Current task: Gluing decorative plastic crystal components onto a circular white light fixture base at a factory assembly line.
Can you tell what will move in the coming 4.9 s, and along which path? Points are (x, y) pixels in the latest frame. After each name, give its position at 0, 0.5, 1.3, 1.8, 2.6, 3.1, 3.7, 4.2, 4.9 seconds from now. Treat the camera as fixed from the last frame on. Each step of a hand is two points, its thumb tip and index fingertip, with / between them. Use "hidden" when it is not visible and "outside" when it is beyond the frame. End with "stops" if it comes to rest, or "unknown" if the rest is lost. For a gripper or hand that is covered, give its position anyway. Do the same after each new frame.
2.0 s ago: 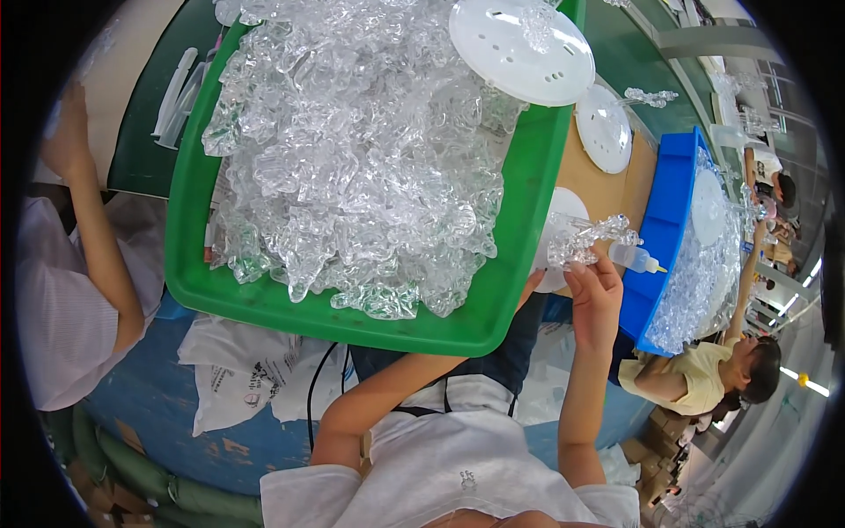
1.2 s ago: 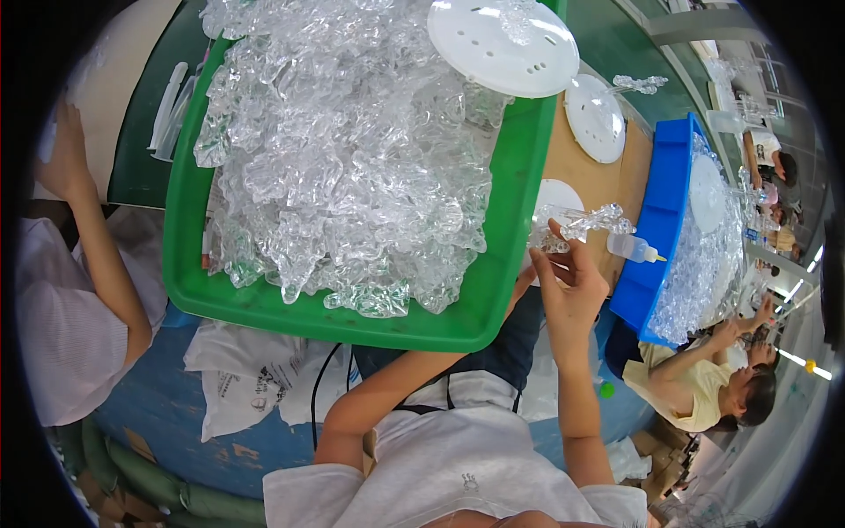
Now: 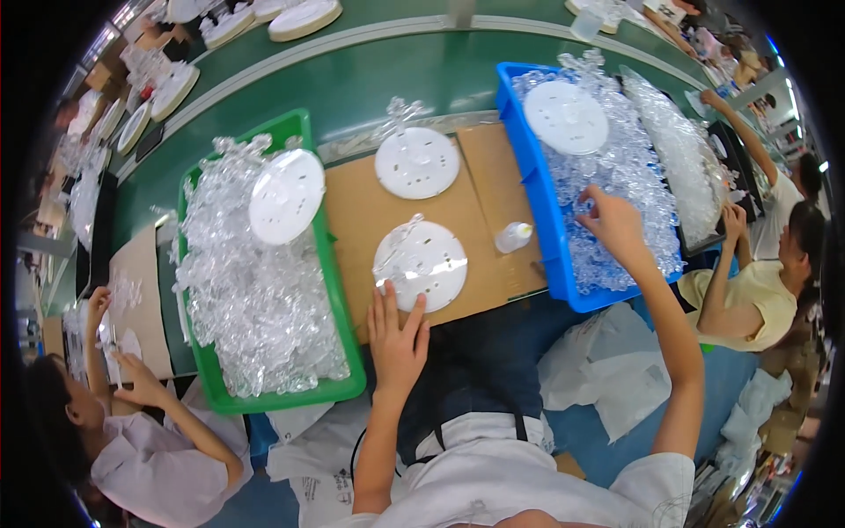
white round base with crystal cross: (420, 267) (420, 267) (420, 267) (420, 267) (422, 259) (425, 260) (438, 257) stops
small glue bottle with yellow nozzle: (512, 238) (512, 238) (512, 238) (512, 238) (488, 329) (478, 327) (479, 330) (481, 331) (468, 337)
clear crystal figurine: (400, 281) (400, 281) (400, 281) (400, 281) (403, 275) (409, 278) (422, 275) stops
small clear crystal ornament: (582, 206) (479, 277) (438, 287) (435, 286) (461, 273) stops
left hand: (424, 322)/(422, 294) (426, 325)/(418, 293) (428, 328)/(417, 293) (421, 318)/(417, 296) (422, 303)/(414, 286) (424, 304)/(419, 286) (437, 300)/(434, 282) (433, 306)/(437, 285) (420, 312)/(438, 284)
right hand: (583, 221)/(589, 204) (504, 290)/(500, 268) (445, 297)/(442, 282) (444, 298)/(440, 287) (474, 340)/(502, 308) (465, 334)/(478, 310) (467, 339)/(479, 314) (470, 340)/(481, 315) (457, 345)/(471, 322)

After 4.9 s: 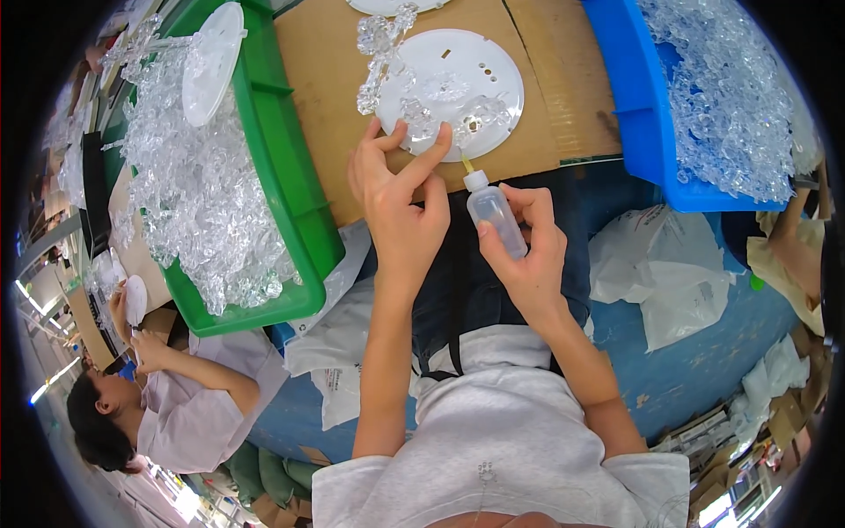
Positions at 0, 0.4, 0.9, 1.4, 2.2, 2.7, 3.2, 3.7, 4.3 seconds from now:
white round base with crystal cross: (450, 95) (448, 94) (452, 95) (455, 94) (481, 98) (481, 98) (479, 100) (482, 94) (473, 90)
small glue bottle with yellow nozzle: (495, 218) (495, 218) (477, 205) (473, 204) (514, 225) (497, 225) (537, 223) (598, 69) hidden
clear crystal figurine: (419, 121) (418, 121) (416, 115) (417, 118) (466, 118) (469, 120) (468, 121) (469, 121) hidden
small clear crystal ornament: (485, 112) (485, 112) (485, 112) (485, 112) (529, 102) (531, 104) (533, 107) (535, 102) hidden
left hand: (427, 175)/(450, 133) (427, 174)/(453, 133) (419, 137)/(396, 105) (404, 140)/(397, 105) (448, 142)/(446, 103) (459, 144)/(453, 106) (445, 143)/(445, 109) (435, 176)/(435, 143) (442, 170)/(428, 135)
right hand: (482, 225)/(504, 192) (482, 225)/(503, 192) (463, 215)/(487, 178) (459, 216)/(480, 183) (505, 234)/(522, 202) (484, 233)/(503, 199) (523, 234)/(554, 190) (575, 82)/(622, 56) (507, 58)/(456, 58)

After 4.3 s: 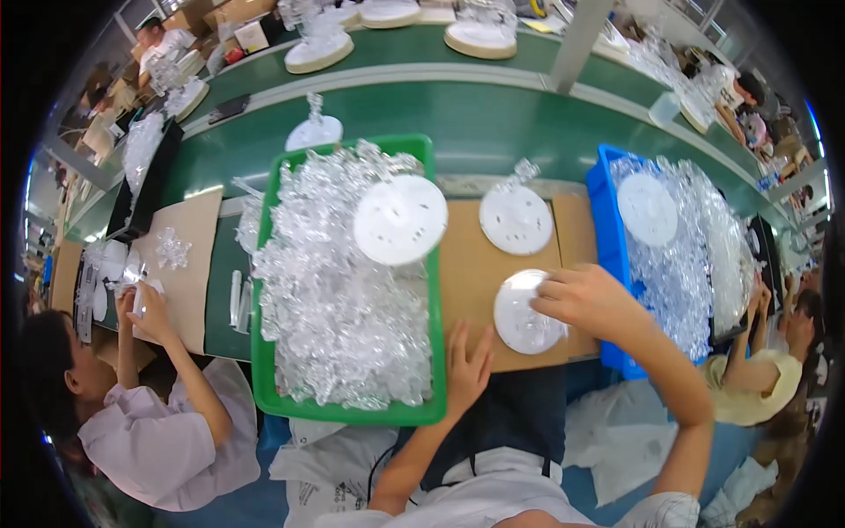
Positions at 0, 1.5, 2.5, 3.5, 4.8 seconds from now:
white round base with crystal cross: (531, 312) (523, 123) (523, 123) (523, 123) hidden
white round base with crystal cross: (314, 135) (495, 324) (489, 315) (525, 331) (530, 318)
clear crystal figurine: hidden hidden (501, 366) (561, 342) (538, 327)
left hand: (489, 352)/(490, 329) (493, 356)/(488, 334) (504, 376)/(505, 347) (522, 386)/(520, 359) (538, 387)/(537, 352)
right hand: (562, 306)/(539, 300) (552, 287)/(538, 271) (521, 396)/(517, 380) (562, 333)/(544, 327) (540, 332)/(551, 321)

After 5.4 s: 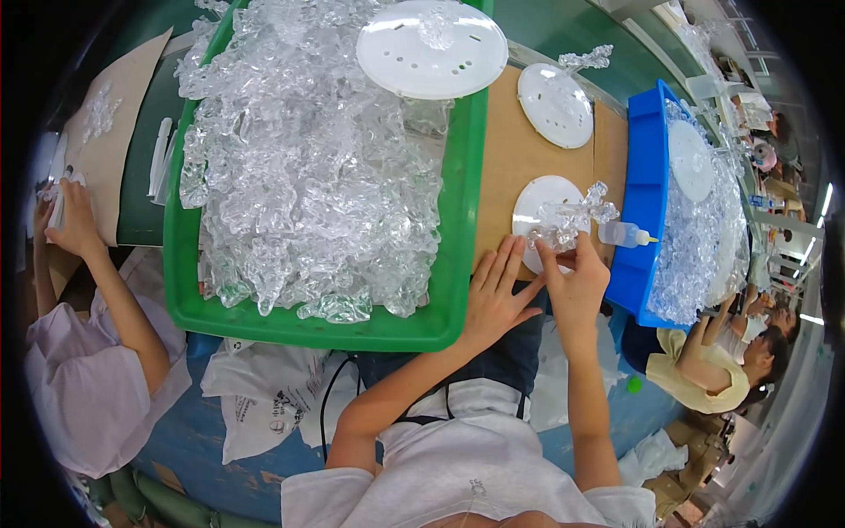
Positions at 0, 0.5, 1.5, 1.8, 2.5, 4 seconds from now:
white round base with crystal cross: (549, 224) (547, 219) (524, 201) stops
clear crystal figurine: (554, 235) (543, 236) (512, 212) stops
small clear crystal ornament: hidden hidden (613, 282) (558, 235) (551, 228) (569, 228)
left hand: (537, 307)/(547, 270) (531, 303)/(539, 266) (496, 277)/(507, 242) (501, 280)/(512, 245) (509, 288)/(520, 240) (501, 276)/(511, 231)
right hand: (542, 242)/(561, 236) (528, 233)/(549, 229) (610, 279)/(613, 257) (547, 240)/(558, 231) (543, 219)/(557, 223) (588, 233)/(621, 230)

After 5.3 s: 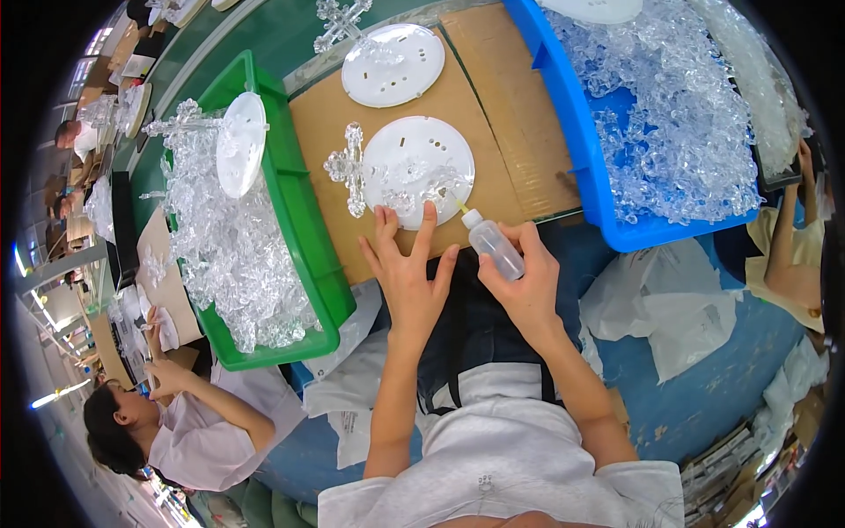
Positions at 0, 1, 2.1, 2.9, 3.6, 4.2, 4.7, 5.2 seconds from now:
small glue bottle with yellow nozzle: (494, 247) (474, 265) (475, 253) (471, 251) (462, 261) (485, 256) (542, 137) (512, 141)
clear crystal figurine: (392, 198) (398, 200) (405, 193) (405, 194) (408, 189) (408, 189) (417, 186) hidden
small clear crystal ornament: (446, 183) (446, 183) (446, 183) (446, 183) (458, 166) (460, 165) (471, 160) hidden
left hand: (452, 246)/(430, 206) (444, 249)/(429, 208) (407, 213)/(387, 185) (413, 209)/(394, 182) (416, 205)/(396, 181) (419, 205)/(397, 179) (415, 226)/(397, 203) (419, 232)/(407, 212)
right hand: (482, 257)/(501, 234) (463, 276)/(482, 254) (464, 264)/(481, 239) (464, 263)/(478, 239) (453, 271)/(471, 248) (473, 269)/(496, 234) (522, 162)/(563, 128) (418, 123)/(399, 126)

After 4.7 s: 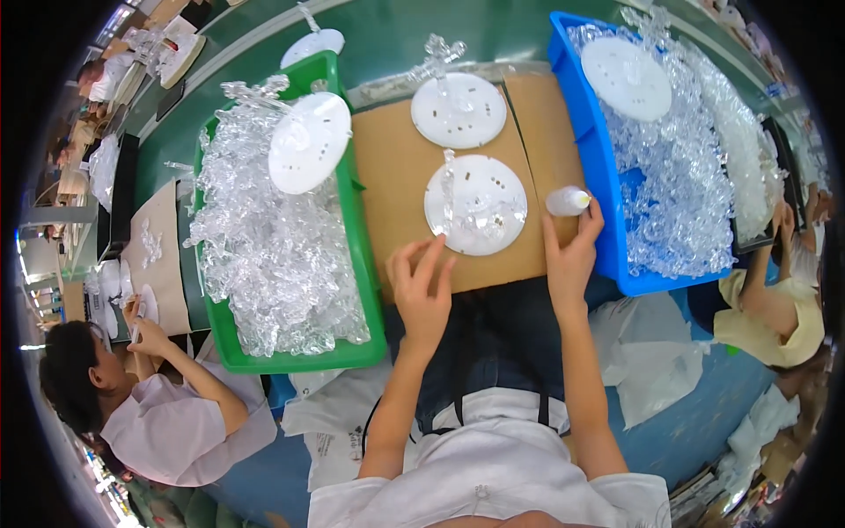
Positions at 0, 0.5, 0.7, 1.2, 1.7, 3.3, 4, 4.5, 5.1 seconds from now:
white round base with crystal cross: (475, 205) (474, 202) (461, 39) (375, 5) (375, 5) (375, 5) (375, 5) hidden hidden
white round base with crystal cross: (312, 50) (312, 50) (312, 50) (312, 50) (462, 123) (434, 236) (485, 240) (493, 238) (490, 222)
clear crystal figurine: hidden hidden hidden hidden hidden (471, 273) (494, 251) (474, 251) (509, 226)
left hand: (451, 260)/(442, 237) (450, 267)/(446, 247) (452, 270)/(447, 248) (448, 276)/(445, 250) (456, 276)/(447, 258) (468, 291)/(441, 255) (492, 306)/(484, 276) (491, 306)/(492, 278) (510, 293)/(502, 259)
right hand: (548, 219)/(585, 196) (494, 175)/(476, 172) outside outside (537, 36)/(491, 7) (474, 292)/(468, 251) (493, 265)/(493, 228) (476, 265)/(476, 237) (511, 238)/(514, 207)

